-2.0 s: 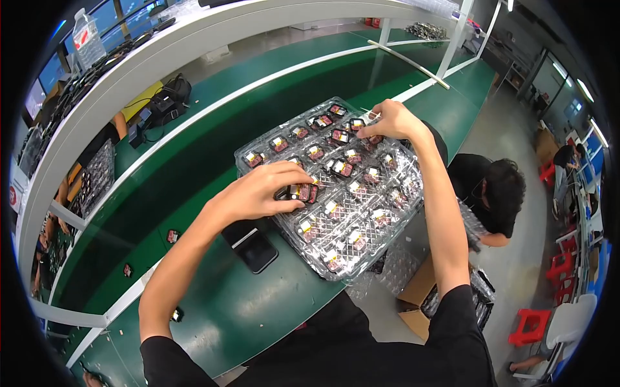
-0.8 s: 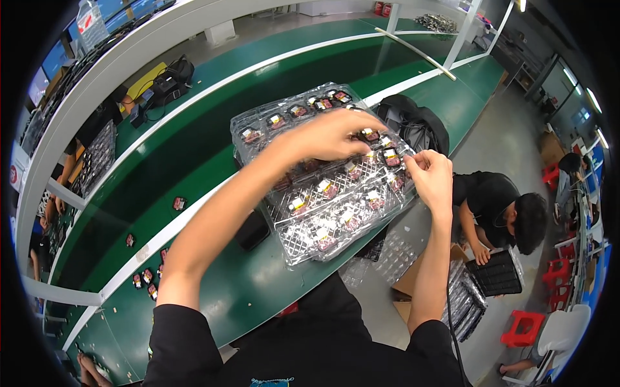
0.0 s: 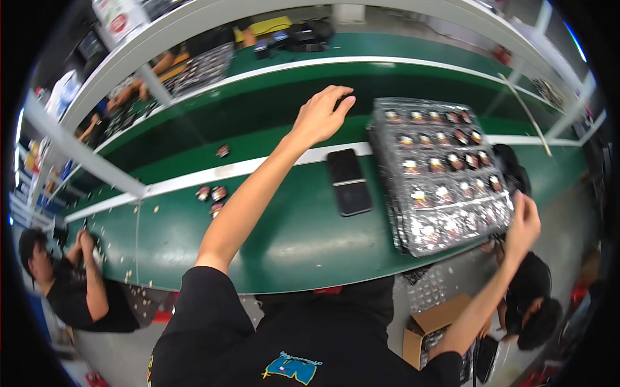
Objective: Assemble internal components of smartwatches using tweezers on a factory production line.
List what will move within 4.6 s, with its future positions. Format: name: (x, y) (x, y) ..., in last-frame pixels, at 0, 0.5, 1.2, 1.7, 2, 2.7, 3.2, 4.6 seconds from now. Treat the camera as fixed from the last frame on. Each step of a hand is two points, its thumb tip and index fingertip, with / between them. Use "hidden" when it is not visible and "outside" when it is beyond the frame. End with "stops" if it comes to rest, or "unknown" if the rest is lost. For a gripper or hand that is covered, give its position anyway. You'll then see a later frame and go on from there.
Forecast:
metal tweezers: hidden hidden (310, 125) (306, 187) (314, 213) (315, 235) (313, 243) (309, 245)
open black smartwatch case: (223, 151) (222, 146) (237, 178) (250, 202) stops
open black smartwatch case: (291, 139) (291, 139) (290, 177) (289, 202) (278, 231) (280, 236) (283, 234) (280, 240)
left hand: (352, 101)/(348, 93) (235, 151)/(228, 144) (264, 214)/(267, 200) (284, 237)/(272, 231) (288, 244)/(276, 220) (283, 256)/(288, 229) (283, 263)/(286, 230) (279, 264)/(282, 233)
right hand: (518, 195)/(517, 196) (381, 307)/(385, 309) (311, 138)/(320, 131) (297, 202)/(319, 202) (291, 216)/(315, 229) (313, 241)/(308, 228) (313, 247)/(311, 239) (312, 247)/(306, 239)

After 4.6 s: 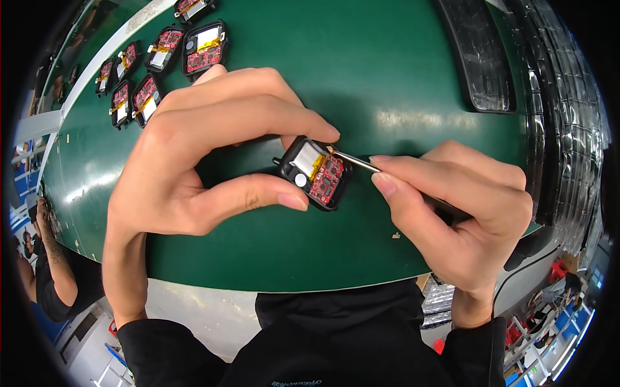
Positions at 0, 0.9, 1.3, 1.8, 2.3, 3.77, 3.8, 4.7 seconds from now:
metal tweezers: (387, 176) (389, 183) (361, 173) (359, 170) (440, 203) (428, 181) (429, 181) (444, 184)
open black smartwatch case: (195, 8) (195, 8) (195, 8) (195, 8) (195, 8) (196, 3) (192, 5) (359, 149)
left hand: (303, 239)/(308, 131) (297, 227)/(308, 139) (298, 227)/(305, 137) (297, 219)/(307, 137) (312, 199)/(328, 138) (223, 18)/outside (233, 19)/outside (331, 183)/(362, 110)
right hand: (390, 181)/(383, 160) (385, 186)/(379, 164) (383, 182)/(373, 165) (378, 180)/(368, 164) (427, 197)/(432, 178) (415, 179)/(416, 157) (417, 179)/(418, 158) (435, 183)/(440, 162)

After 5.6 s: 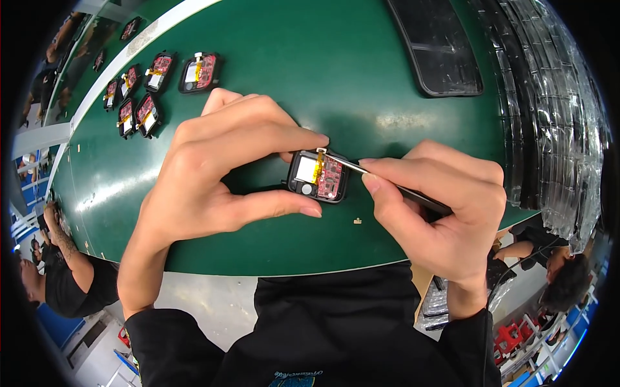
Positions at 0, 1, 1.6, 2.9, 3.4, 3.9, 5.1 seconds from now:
metal tweezers: (383, 180) (377, 184) (365, 181) (405, 166) (422, 170) (414, 173) (402, 195)
open black smartwatch case: (319, 176) (309, 180) (308, 182) hidden (600, 182) (600, 182) hidden
open black smartwatch case: (131, 28) (131, 28) (131, 28) (131, 28) (131, 28) outside (328, 174)
left hand: (303, 222)/(310, 139) (291, 232)/(301, 144) (298, 224)/(305, 154) unknown
right hand: (377, 184)/(370, 163) (373, 184)/(364, 170) (371, 184)/(360, 172) (398, 173)/(394, 149) (415, 169)/(415, 150) (402, 170)/(403, 148) (395, 194)/(393, 175)

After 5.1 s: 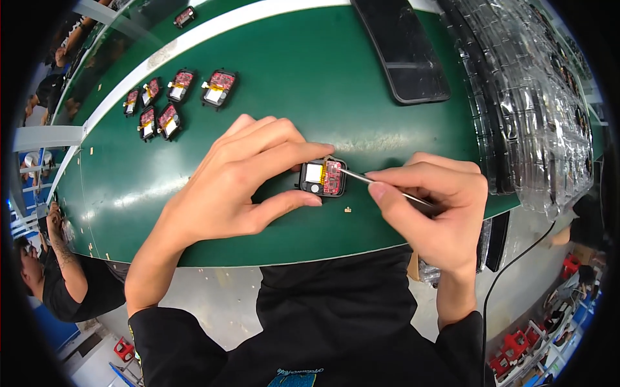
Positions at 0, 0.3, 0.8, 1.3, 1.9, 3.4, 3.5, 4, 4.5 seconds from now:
metal tweezers: (386, 188) (373, 192) (363, 190) (372, 191) (356, 180) (365, 196) stops
open black smartwatch case: (324, 177) (325, 176) (326, 175) (317, 181) (317, 180) (306, 194) stops
left hand: (302, 206)/(325, 151) (312, 212)/(324, 148) (311, 211)/(321, 147) (304, 221)/(312, 155) (302, 218)/(307, 153) (295, 227)/(299, 169) (296, 227)/(299, 168) (292, 227)/(297, 166) (292, 223)/(296, 164)
right hand: (380, 187)/(377, 170) (364, 191)/(367, 174) (361, 193)/(361, 176) (371, 194)/(362, 177) (369, 192)/(363, 170) (366, 195)/(353, 180) (367, 194)/(353, 179) unknown

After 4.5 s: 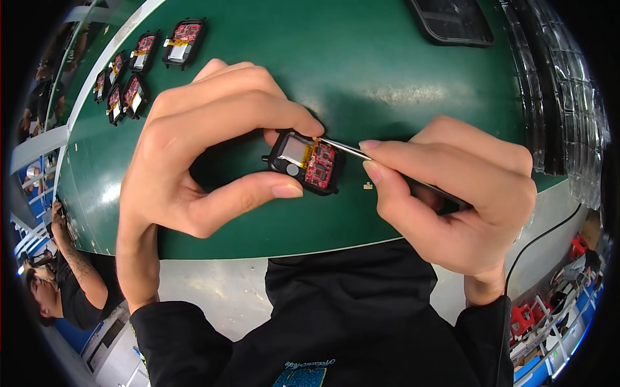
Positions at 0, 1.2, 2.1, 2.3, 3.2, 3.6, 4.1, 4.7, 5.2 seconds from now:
metal tweezers: (387, 165) (441, 155) (424, 139) (427, 138) (459, 118) (433, 145) (407, 159) (398, 155) (375, 147)
open black smartwatch case: hidden outside outside outside (320, 117) (327, 128) (323, 152) (319, 154) (316, 152)
left hand: (291, 207)/(292, 126) (304, 182)/(314, 125) unknown
right hand: (387, 164)/(371, 147) (436, 152)/(440, 131) (417, 140)/(419, 118) (418, 137)/(422, 110) (462, 132)/(469, 109) (425, 145)/(425, 118) (409, 165)/(403, 144) (400, 158)/(388, 134) (393, 153)/(380, 132)

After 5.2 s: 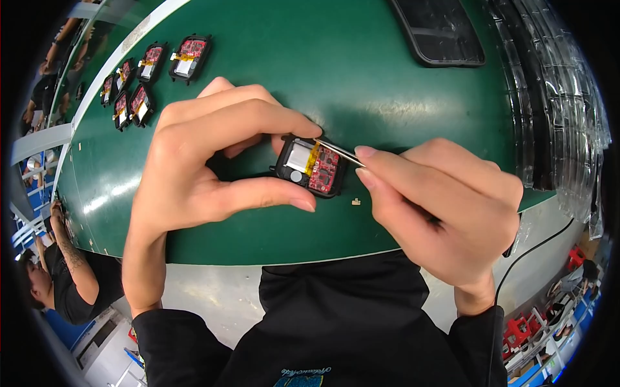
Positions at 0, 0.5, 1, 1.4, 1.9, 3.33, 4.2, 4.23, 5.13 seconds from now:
metal tweezers: (363, 165) (380, 178) (382, 181) (382, 179) (381, 181) (412, 166) (413, 160) (414, 161) (403, 158)
open black smartwatch case: (311, 166) (306, 175) (312, 177) (309, 176) (305, 169) (267, 59) hidden hidden hidden
open black smartwatch case: hidden hidden hidden hidden hidden hidden (108, 47) (113, 51) (293, 145)
left hand: (297, 224)/(300, 130) (293, 233)/(298, 138) (296, 229)/(300, 144) (296, 229)/(298, 145) (295, 222)/(299, 141) (347, 101)/outside (132, 28)/(128, 21) (121, 46)/(117, 40) (284, 192)/(275, 103)
right hand: (381, 171)/(368, 152) (382, 178)/(366, 161) (384, 181)/(368, 163) (383, 180)/(368, 162) (380, 177)/(366, 165) (396, 167)/(399, 139) (402, 157)/(401, 134) (400, 159)/(399, 136) (397, 162)/(396, 137)

